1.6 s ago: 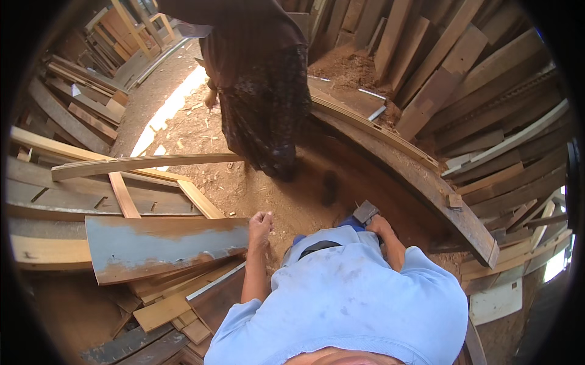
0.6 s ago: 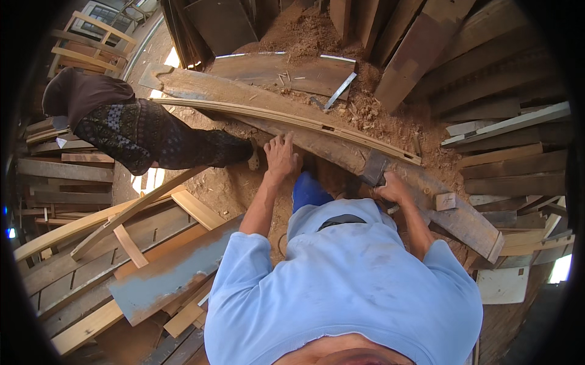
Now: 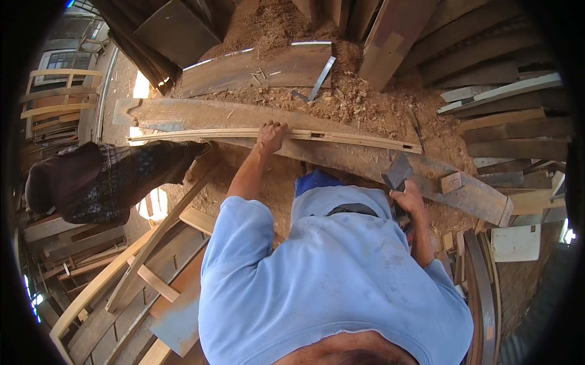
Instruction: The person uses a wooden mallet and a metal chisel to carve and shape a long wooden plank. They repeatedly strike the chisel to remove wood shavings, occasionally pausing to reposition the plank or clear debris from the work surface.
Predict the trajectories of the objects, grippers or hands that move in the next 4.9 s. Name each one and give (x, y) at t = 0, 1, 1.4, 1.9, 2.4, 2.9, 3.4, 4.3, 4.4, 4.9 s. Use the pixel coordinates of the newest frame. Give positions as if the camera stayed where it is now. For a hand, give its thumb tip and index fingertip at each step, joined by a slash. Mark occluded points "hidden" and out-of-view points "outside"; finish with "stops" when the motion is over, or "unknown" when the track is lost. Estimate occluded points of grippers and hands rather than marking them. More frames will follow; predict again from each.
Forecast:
dark hatchet-shaped mallet: (399, 175) (342, 108) (400, 112) (425, 138) (414, 130) (407, 123) (410, 86) (381, 177) (376, 193) (308, 254)
wooden-handled metal chisel: (416, 125) (416, 125) (416, 125) (416, 125) (408, 120) (401, 115) (391, 74) (388, 136) (380, 165) (299, 253)
long grooved plank with mortises: (272, 134) (256, 134) (277, 134) (288, 141) (284, 143) (282, 145) (273, 140) (302, 136) (307, 134) (313, 134)
left hand: (278, 137)/(284, 128) (291, 142)/(296, 137) (284, 143)/(289, 136) (273, 143)/(279, 135) (279, 149)/(283, 136) (274, 147)/(279, 136) (277, 144)/(281, 136) (306, 145)/(316, 132) (313, 145)/(322, 131) (322, 137)/(332, 128)
right hand: (392, 193)/(398, 186) (346, 116)/(347, 113) (401, 121)/(402, 117) (424, 148)/(428, 147) (409, 137)/(414, 136) (409, 130)/(411, 126) (409, 96)/(409, 88) (365, 158)/(384, 162) (357, 177)/(374, 180) (308, 226)/(318, 230)

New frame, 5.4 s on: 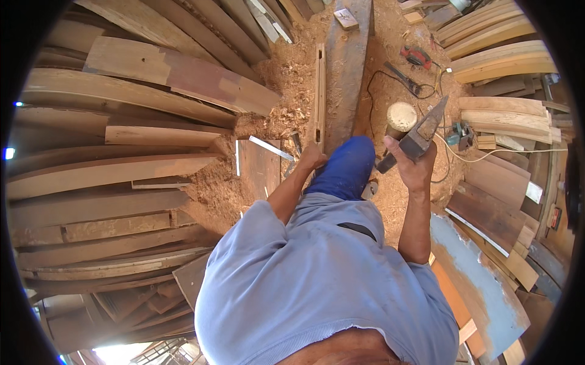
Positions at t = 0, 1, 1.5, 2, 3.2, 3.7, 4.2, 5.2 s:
dark hatchet-shaped mallet: (414, 144) (362, 87) (359, 70) (362, 60) (321, 100) (356, 168) (356, 161) (291, 106)
wooden-handled metal chisel: (399, 124) (277, 98) (288, 100) (279, 111) (292, 111) (307, 179) (272, 107) (282, 122)
left hand: (327, 156)/(310, 146) (298, 86)/(297, 89) (303, 92)/(298, 90) (296, 102)/(291, 101) (316, 104)/(315, 96) (327, 193)/(322, 189) (297, 99)/(293, 94) (294, 103)/(288, 99)
right hand: (386, 138)/(396, 142) (345, 87)/(351, 82) (349, 93)/(346, 71) (352, 73)/(359, 36) (300, 128)/(304, 114) (329, 176)/(337, 175) (332, 170)/(338, 170) (294, 114)/(296, 101)

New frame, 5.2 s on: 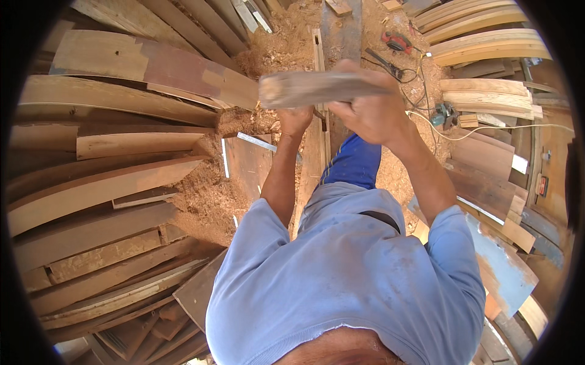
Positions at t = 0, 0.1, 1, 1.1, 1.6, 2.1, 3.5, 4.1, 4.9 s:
dark hatchet-shaped mallet: (329, 89) (322, 90) outside (319, 32) (358, 19) (373, 106) (348, 86) (352, 101) (414, 154)
wooden-handled metal chisel: (306, 109) (305, 107) (304, 86) (305, 86) (314, 79) (311, 72) (310, 121) (308, 97) (363, 181)
left hand: (308, 89)/(301, 84) (310, 93)/(302, 89) (313, 65)/(307, 66) (316, 67)/(309, 69) (324, 59)/(318, 59) (320, 51)/(315, 51) (332, 108)/(324, 100) (330, 96)/(327, 86) (376, 183)/(378, 183)
right hand: (333, 98)/(335, 83) (334, 97)/(333, 82) (318, 12)/outside (337, 49)/(341, 32) (342, 29)/(351, 14) (345, 120)/(351, 110) (353, 104)/(356, 85) (349, 129)/(351, 111) (383, 164)/(383, 154)

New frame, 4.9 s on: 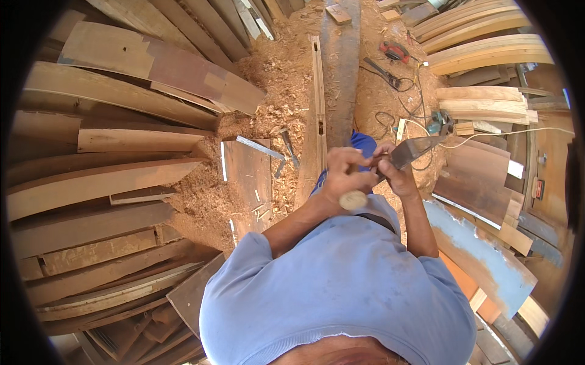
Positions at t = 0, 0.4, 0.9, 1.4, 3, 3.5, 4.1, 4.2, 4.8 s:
dark hatchet-shaped mallet: (409, 152) (424, 158) (438, 147) (377, 83) (320, 82) (328, 85) (336, 83) (328, 88) (357, 78)
wooden-handled metal chisel: (359, 181) (388, 167) (411, 156) (368, 108) (274, 91) stops
long grooved plank with mortises: (322, 153) (322, 153) (314, 154) (313, 153) (321, 137) (329, 146) (333, 145) (333, 144) (325, 148)
left hand: (371, 181)/(374, 180) (380, 170)/(377, 141) (323, 157)/(305, 145) (314, 144)/(293, 150) (309, 134)/(328, 131) (313, 129)/(332, 132) (319, 132)/(335, 136) (319, 130)/(331, 135) (331, 138)/(318, 134)
right hand: (379, 163)/(379, 154) (397, 166)/(401, 164) (418, 159)/(420, 147) (369, 98)/(369, 91) (326, 85)/(328, 80) (335, 95)/(333, 86) (336, 91)/(334, 81) (335, 92)/(335, 83) (345, 82)/(350, 85)

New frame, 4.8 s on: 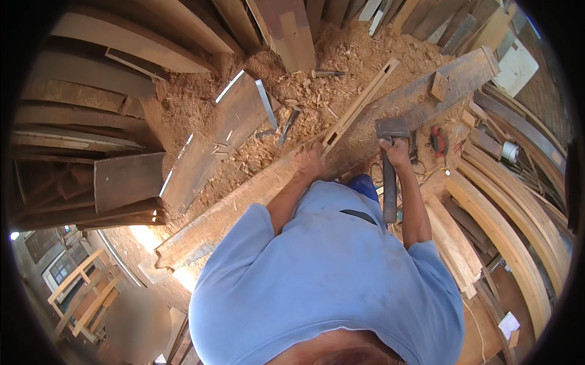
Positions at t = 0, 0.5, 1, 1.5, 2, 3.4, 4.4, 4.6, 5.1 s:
dark hatchet-shaped mallet: (391, 146) (398, 126) (392, 128) stops
long grooved plank with mortises: (313, 162) (315, 162) (306, 179) (298, 197) (260, 274) outside (301, 362) stops
left hand: (324, 160)/(319, 147) (322, 160)/(317, 148) (319, 157)/(314, 147) (306, 168)/(300, 160) (263, 214)/(252, 219) (279, 323)/(278, 329) (297, 346)/(305, 346) (295, 345)/(304, 342) (295, 340)/(307, 334)
right hand: (381, 139)/(381, 144) (388, 125)/(394, 130) (358, 123)/(347, 105) (357, 114)/(345, 100) (293, 281)/(263, 281) (278, 327)/(273, 331) (257, 297)/(256, 294) stops

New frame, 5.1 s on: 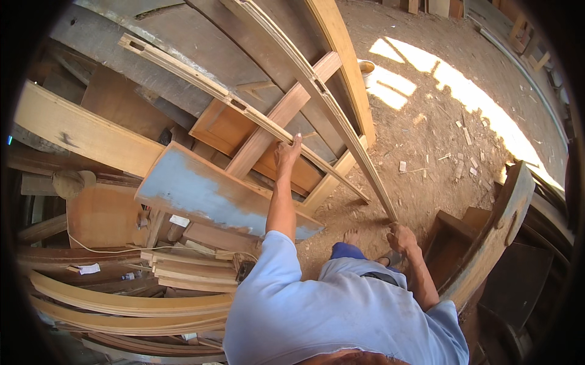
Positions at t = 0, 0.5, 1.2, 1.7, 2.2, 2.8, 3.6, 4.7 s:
long grooved plank with mortises: (331, 108) (337, 116) (397, 135) (502, 252) (481, 321) (446, 326) (414, 328) (373, 361)
left hand: (299, 136)/(286, 148) (345, 110)/(318, 101) (406, 156)/(404, 139) (487, 280)/(515, 252) (437, 284)/(461, 273) (436, 279)/(446, 285) (430, 300)/(432, 307) (370, 353)/(372, 360)
right hand: (391, 236)/(391, 225) (403, 238)/(404, 232) (397, 238)/(407, 224) (436, 241)/(462, 235) (478, 307)/(478, 306) (453, 316)/(449, 314) (414, 331)/(411, 324) outside

